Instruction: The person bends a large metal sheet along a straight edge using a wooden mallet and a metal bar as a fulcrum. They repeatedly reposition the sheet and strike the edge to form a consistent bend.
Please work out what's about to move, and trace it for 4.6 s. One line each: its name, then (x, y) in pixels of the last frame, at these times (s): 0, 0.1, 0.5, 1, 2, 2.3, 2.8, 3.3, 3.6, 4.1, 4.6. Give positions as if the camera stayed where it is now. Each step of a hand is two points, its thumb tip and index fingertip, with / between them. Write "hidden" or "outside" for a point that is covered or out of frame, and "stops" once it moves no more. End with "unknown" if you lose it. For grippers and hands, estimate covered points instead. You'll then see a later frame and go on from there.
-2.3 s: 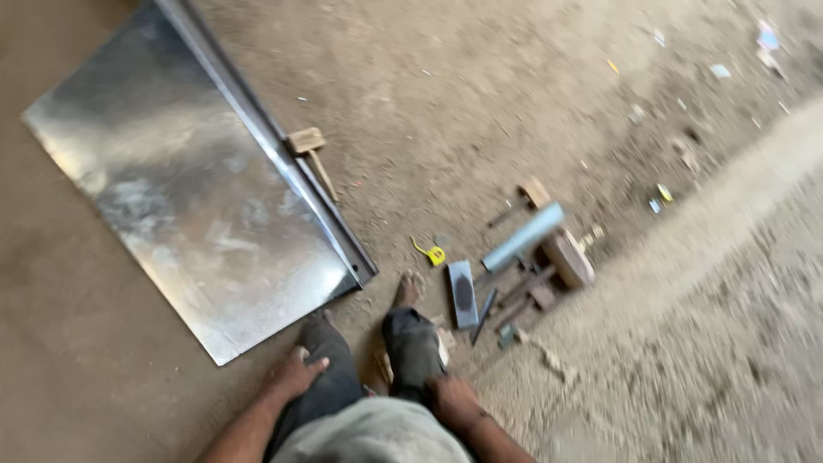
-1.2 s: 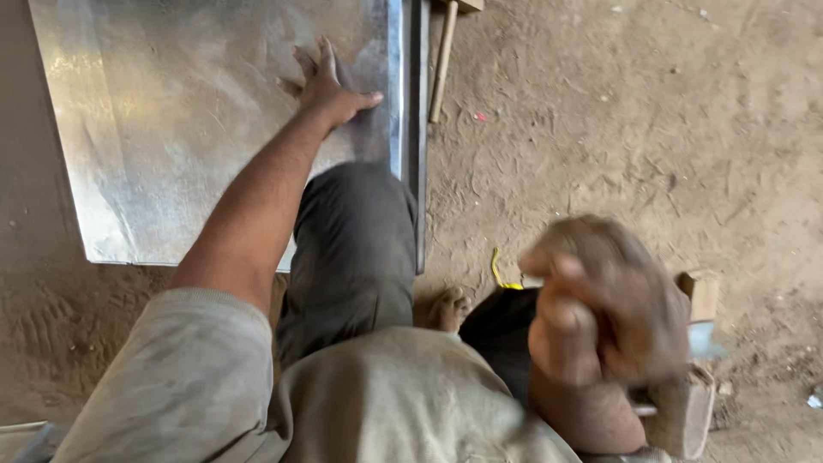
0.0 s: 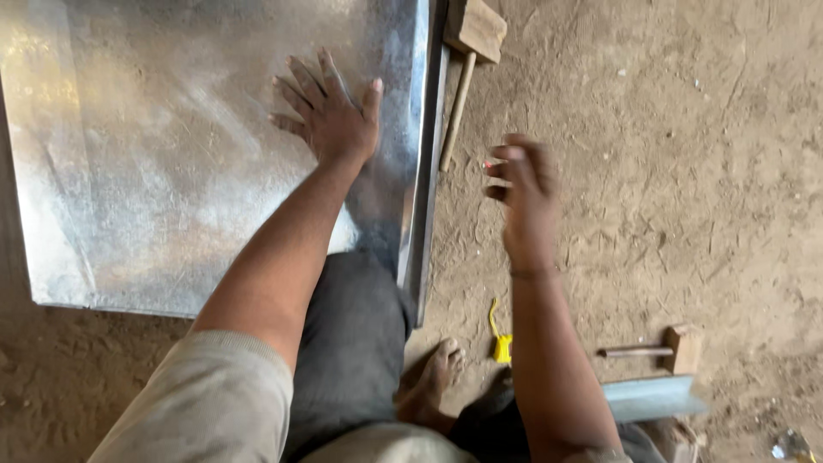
large galvanized metal sheet: (206, 135) (206, 135) (206, 135) (206, 135) (220, 129) (228, 140) (222, 132) (219, 140) (222, 145) (223, 152) (235, 162)
wooden mallet with pale handle: (471, 54) (471, 54) (491, 44) (727, 238) (567, 221) (470, 257) (556, 92) (740, 187) (533, 200) (749, 294) (628, 334)
left hand: (377, 83)/(320, 52) (376, 86)/(318, 52) (378, 84)/(322, 51) (380, 85)/(323, 54) (384, 91)/(344, 49) (386, 89)/(346, 48) (383, 92)/(342, 50) (380, 90)/(339, 49) (379, 97)/(342, 57) stops
right hand: (516, 154)/(507, 142) (464, 134)/(470, 121) (464, 119)/(465, 122) (567, 198)/(542, 208) (502, 270)/(488, 286) (448, 303)/(438, 321) (505, 165)/(486, 186) (631, 251)/(596, 263) (495, 259)/(478, 281) (623, 329)/(583, 333) (518, 345)/(488, 358)

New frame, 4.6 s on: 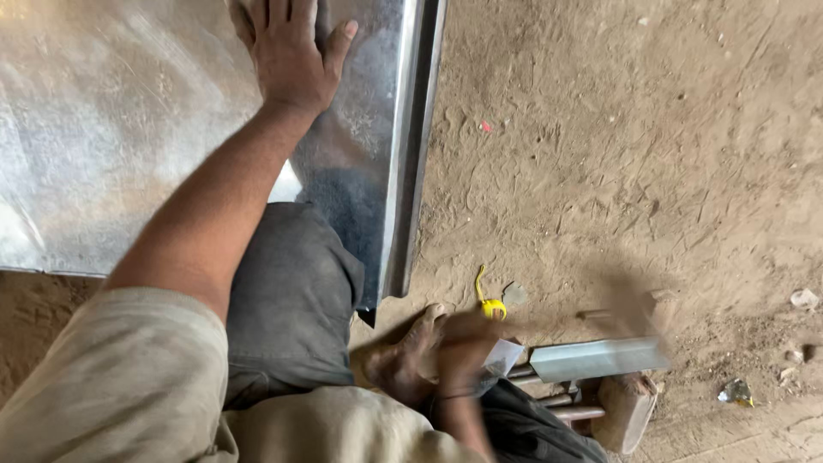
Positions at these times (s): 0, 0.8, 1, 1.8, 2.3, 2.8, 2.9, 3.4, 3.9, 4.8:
large galvanized metal sheet: (174, 103) (162, 84) (165, 93) (178, 101) (160, 86) (157, 79) (175, 92) (172, 89) (176, 77) (179, 78)
wooden mallet with pale handle: (617, 306) (759, 114) outside (500, 118) (633, 153) outside (686, 55) (523, 50) outside hidden
left hand: (353, 29)/outside (349, 14)/outside (344, 14)/outside outside outside outside outside outside outside outside
right hand: (502, 311)/(471, 322) (667, 127)/(626, 112) (477, 111)/(453, 127) (470, 191)/(458, 213) (566, 204)/(536, 228) (586, 48)/(556, 67) (584, 74)/(547, 82) (483, 133)/(474, 144) outside outside

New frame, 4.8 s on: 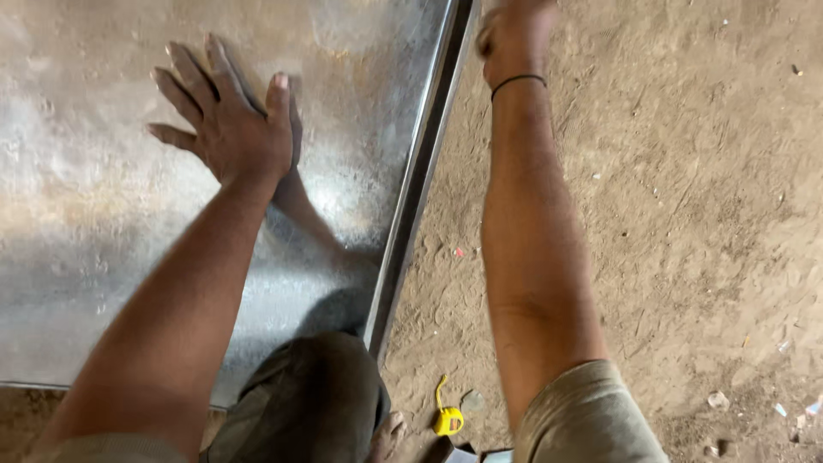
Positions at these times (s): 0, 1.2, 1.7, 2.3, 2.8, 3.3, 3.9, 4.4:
large galvanized metal sheet: (161, 180) hidden (160, 332) (143, 306) (160, 345) (170, 335) (175, 311) (158, 339)
wooden mallet with pale handle: hidden (522, 295) (472, 344) (514, 377) outside (532, 384) (564, 336) outside
right hand: outside (465, 343)/(444, 353) (431, 402)/(422, 405) (471, 398)/(453, 409) (498, 433)/(476, 439) (471, 384)/(447, 390) (475, 309)/(451, 309) (546, 462)/(518, 450)

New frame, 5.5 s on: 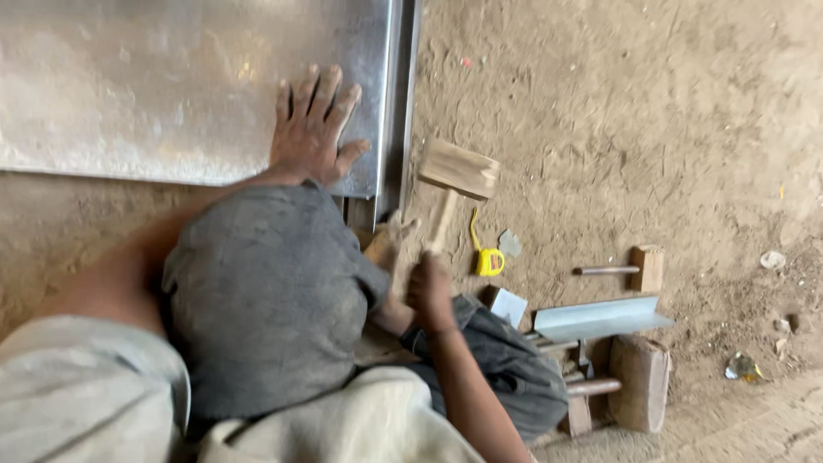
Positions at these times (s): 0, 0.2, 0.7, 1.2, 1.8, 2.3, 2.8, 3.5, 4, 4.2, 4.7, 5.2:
large galvanized metal sheet: (193, 84) (197, 109) (197, 96) (196, 91) (207, 107) (199, 96) (199, 110) (190, 116) (180, 87) (186, 109) (170, 75) (176, 90)
wooden mallet with pale handle: (455, 183) (579, 240) (457, 193) (548, 169) (454, 89) (467, 27) (584, 43) (601, 151) (398, 152) (631, 145) (430, 0) outside
left hand: (366, 145)/(353, 89) (366, 144)/(353, 88) (369, 152)/(354, 89) (367, 154)/(354, 87) (366, 153)/(351, 85) (364, 175)/(349, 96) (339, 201)/(346, 117) (345, 197)/(346, 115) (344, 179)/(346, 111) (341, 202)/(344, 120) (336, 204)/(346, 122) (336, 200)/(354, 123)
right hand: (436, 249)/(433, 270) (499, 257)/(478, 268) (461, 254)/(454, 270) (468, 207)/(462, 228) (455, 154)/(453, 159) (448, 144)/(437, 152) (462, 204)/(444, 215) (454, 257)/(438, 266) (429, 246)/(422, 254) (456, 221)/(434, 235) (447, 125)/(432, 131) (509, 21)/(471, 47)

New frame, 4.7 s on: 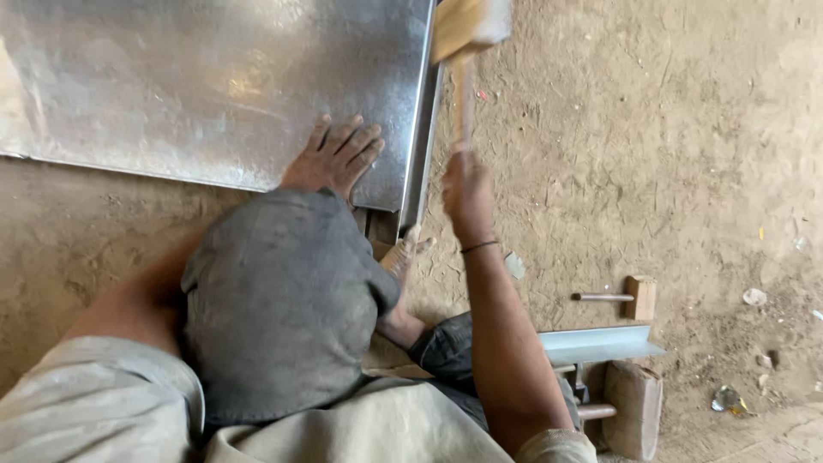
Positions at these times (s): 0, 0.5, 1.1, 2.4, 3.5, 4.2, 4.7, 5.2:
large galvanized metal sheet: (212, 87) (217, 99) (196, 56) outside hidden (88, 57) stops
wooden mallet with pale handle: (468, 41) (624, 32) outside (452, 220) (495, 226) (579, 323) (560, 300) (526, 193)
left hand: (360, 219)/(377, 143) (360, 215)/(384, 144) (357, 217)/(383, 152) (457, 201)/(418, 164) unknown
right hand: (475, 152)/(459, 156) (542, 65)/(504, 84) (477, 96)/(467, 119) (437, 281)/(439, 285) (466, 279)/(462, 292) (524, 375)/(516, 366) (514, 364)/(505, 361) (478, 262)/(469, 263)

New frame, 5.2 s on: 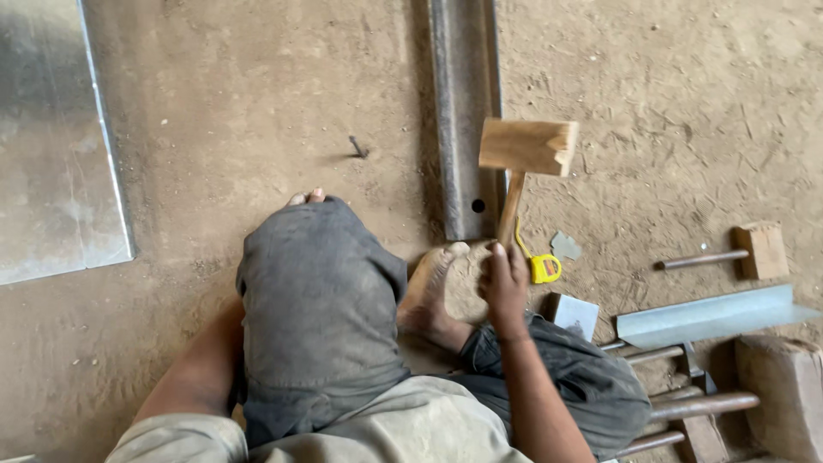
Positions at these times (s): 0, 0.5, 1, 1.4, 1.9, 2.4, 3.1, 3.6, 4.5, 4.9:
wooden mallet with pale handle: (525, 162) (409, 152) (537, 245) (517, 275) (449, 179) (445, 126) outside (491, 8) (479, 18) (480, 43)
long steel rail: (467, 113) (467, 113) (467, 113) (467, 113) (467, 113) (467, 113) (467, 113) (463, 34) (429, 40) (439, 95)
thin metal spike: (358, 147) (358, 147) (348, 129) (339, 115) (328, 140) (317, 167) (296, 49) outside hidden hidden
small wooden block: hidden hidden hidden hidden hidden hidden hidden hidden (236, 395) (298, 445)
left hand: (322, 199)/(329, 215) (289, 123)/(307, 136) (358, 84)/(362, 120) (349, 88)/(354, 126) (337, 46)/(345, 85) (317, 69)/(316, 91) unknown
right hand: (492, 246)/(485, 249) (410, 220)/(412, 229) (509, 320)/(509, 332) (501, 353)/(501, 362) (470, 256)/(469, 258) (438, 212)/(446, 218) (490, 61)/(493, 60) (481, 90)/(509, 77) (482, 96)/(507, 74) (487, 124)/(512, 96)

